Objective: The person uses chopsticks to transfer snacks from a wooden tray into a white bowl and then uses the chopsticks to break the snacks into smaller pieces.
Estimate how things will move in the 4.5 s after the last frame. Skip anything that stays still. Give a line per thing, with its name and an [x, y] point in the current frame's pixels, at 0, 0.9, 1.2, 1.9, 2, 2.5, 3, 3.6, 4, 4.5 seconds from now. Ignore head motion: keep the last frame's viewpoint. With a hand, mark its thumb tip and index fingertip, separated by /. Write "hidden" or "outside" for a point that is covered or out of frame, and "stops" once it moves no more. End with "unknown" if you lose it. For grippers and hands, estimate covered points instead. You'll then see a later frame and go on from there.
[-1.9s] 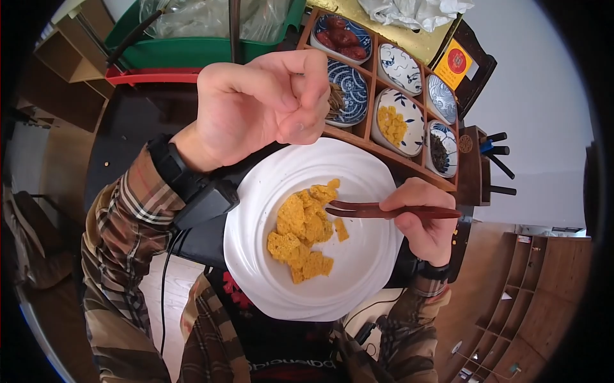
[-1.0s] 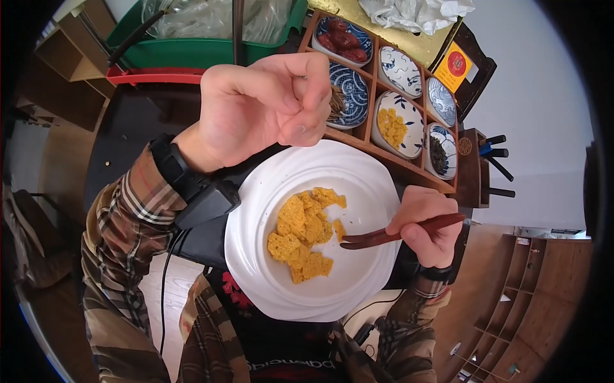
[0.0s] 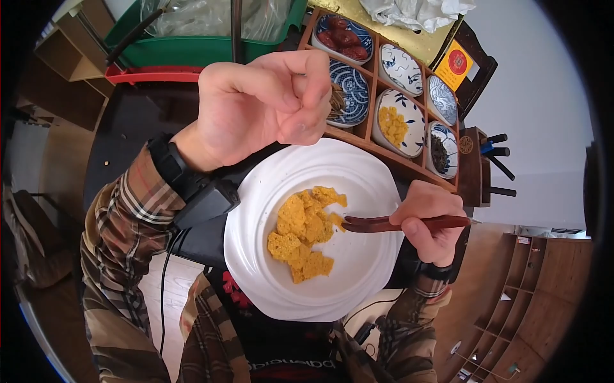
dark wooden chopstick tongs: [406, 223] [393, 245] [400, 228] [395, 241] [389, 244] [384, 241] [385, 244] [380, 238] [392, 232] [389, 252]
right hand: [398, 221]/[399, 220] [373, 259]/[379, 246] [386, 233]/[388, 225] [387, 241]/[387, 233] [378, 248]/[377, 240] [375, 249]/[376, 240] [376, 247]/[378, 240] [373, 243]/[374, 235] [393, 235]/[395, 227] [374, 259]/[379, 255]

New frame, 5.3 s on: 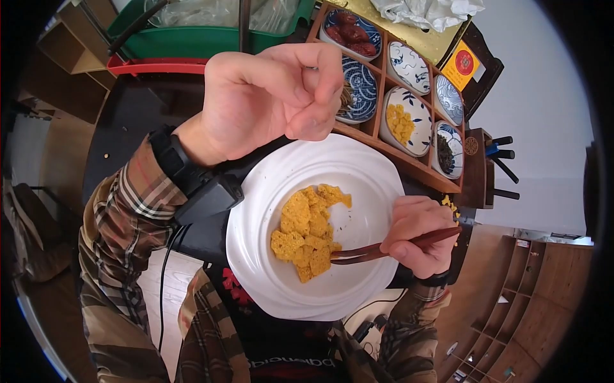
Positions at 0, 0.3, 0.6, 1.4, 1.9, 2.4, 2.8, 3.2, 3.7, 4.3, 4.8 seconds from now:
dark wooden chopstick tongs: [395, 247] [403, 243] [403, 243] [394, 247] [394, 250] [395, 245] [416, 214] [407, 220] [404, 237] [397, 238] [398, 241]
right hand: [385, 250]/[389, 248] [392, 247]/[395, 245] [389, 246]/[394, 244] [379, 250]/[384, 249] [379, 253]/[384, 251] [381, 248]/[387, 246] [418, 206]/[418, 207] [397, 223]/[402, 221] [392, 248]/[399, 237] [383, 249]/[393, 240] [381, 250]/[395, 243]

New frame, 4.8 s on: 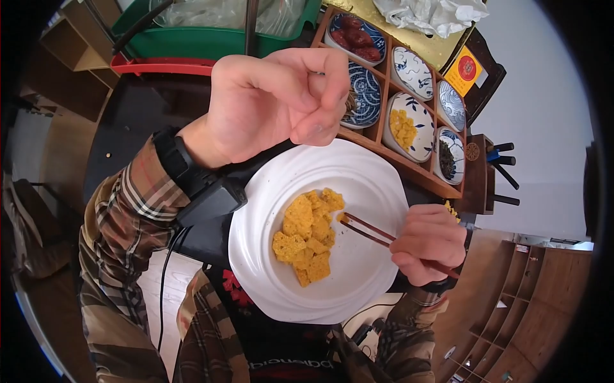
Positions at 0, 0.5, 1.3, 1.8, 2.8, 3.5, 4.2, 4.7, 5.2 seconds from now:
dark wooden chopstick tongs: [399, 246] [405, 242] [409, 238] [400, 231] [450, 195] [461, 159] [450, 165] [444, 159] [441, 156]
left hand: [310, 98]/[317, 98] [308, 98]/[317, 98] [310, 99]/[317, 99] [308, 101]/[317, 100] [309, 102]/[317, 102] [321, 100]/[316, 94] [327, 96]/[318, 93] [307, 97]/[317, 94] [307, 97]/[316, 94]
right hand: [383, 255]/[396, 248] [387, 252]/[399, 245] [398, 250]/[406, 236] [408, 254]/[409, 230] [478, 199]/[471, 194] [460, 157]/[463, 149] [444, 162]/[446, 152] [437, 159]/[441, 144] [433, 156]/[438, 141]

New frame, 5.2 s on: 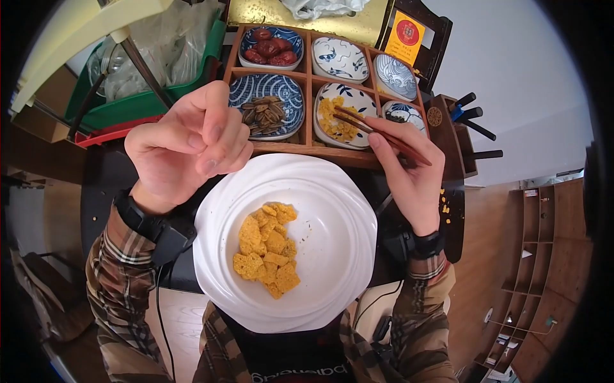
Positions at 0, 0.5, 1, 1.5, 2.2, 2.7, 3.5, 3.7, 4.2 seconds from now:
dark wooden chopstick tongs: [382, 135] [382, 128] [409, 152] [365, 218] [356, 205] [380, 197] [394, 193] [387, 188] [383, 205]
large white bowl: [285, 242] [285, 242] [285, 242] [285, 242] [299, 244] [299, 244] [304, 243] stops
pile of yellow crackers: [267, 248] [267, 248] [267, 248] [267, 248] [286, 258] [287, 257] [301, 263] [306, 264] [306, 265]
left hand: [191, 141]/[200, 134] [197, 138]/[201, 134] [199, 140]/[198, 135] [202, 176]/[225, 173] [198, 249]/[233, 257] [232, 188]/[260, 166] [217, 215]/[254, 214] [211, 224]/[249, 231] [207, 233]/[240, 251]
right hand: [373, 138]/[373, 120] [373, 132]/[374, 114] [396, 153]/[382, 141] [360, 233]/[349, 225] [349, 218]/[339, 201] [369, 204]/[366, 199] [381, 196]/[376, 194] [374, 192]/[373, 194] [366, 216]/[367, 211]

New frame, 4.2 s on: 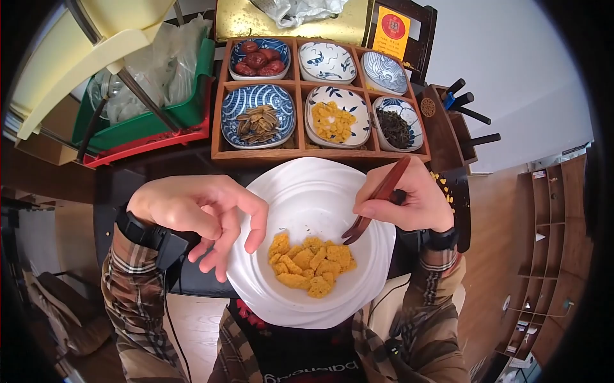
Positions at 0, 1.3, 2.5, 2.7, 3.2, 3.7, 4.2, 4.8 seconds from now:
dark wooden chopstick tongs: [377, 200] [391, 125] [383, 126] [381, 120] [378, 115] [386, 127] [375, 129] [368, 130]
left hand: [211, 238]/[243, 253] [212, 218]/[252, 200] [217, 219]/[257, 203] [217, 219]/[257, 203] [215, 219]/[258, 205] stops
right hand: [361, 212]/[362, 207] [384, 131]/[378, 115] [378, 128]/[376, 114] [374, 122]/[373, 109] [369, 117]/[368, 107] [375, 126]/[375, 118] [367, 130]/[366, 116] [361, 136]/[358, 118]

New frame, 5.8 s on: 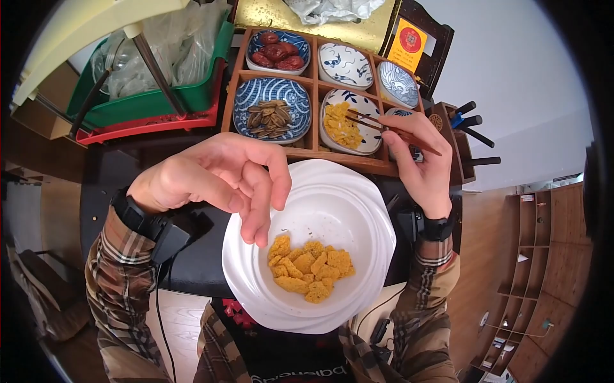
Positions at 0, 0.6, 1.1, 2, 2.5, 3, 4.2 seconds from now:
dark wooden chopstick tongs: [393, 131] [394, 133] [390, 131] [382, 133] [378, 134] [386, 132] [368, 191]
small yellow snack piece: hidden hidden hidden hidden hidden [339, 114] [311, 217]
right hand: [387, 134]/[387, 120] [388, 134]/[387, 122] [384, 133]/[385, 120] [378, 139]/[376, 119] [373, 140]/[372, 119] [382, 135]/[377, 122] [368, 189]/[355, 189]

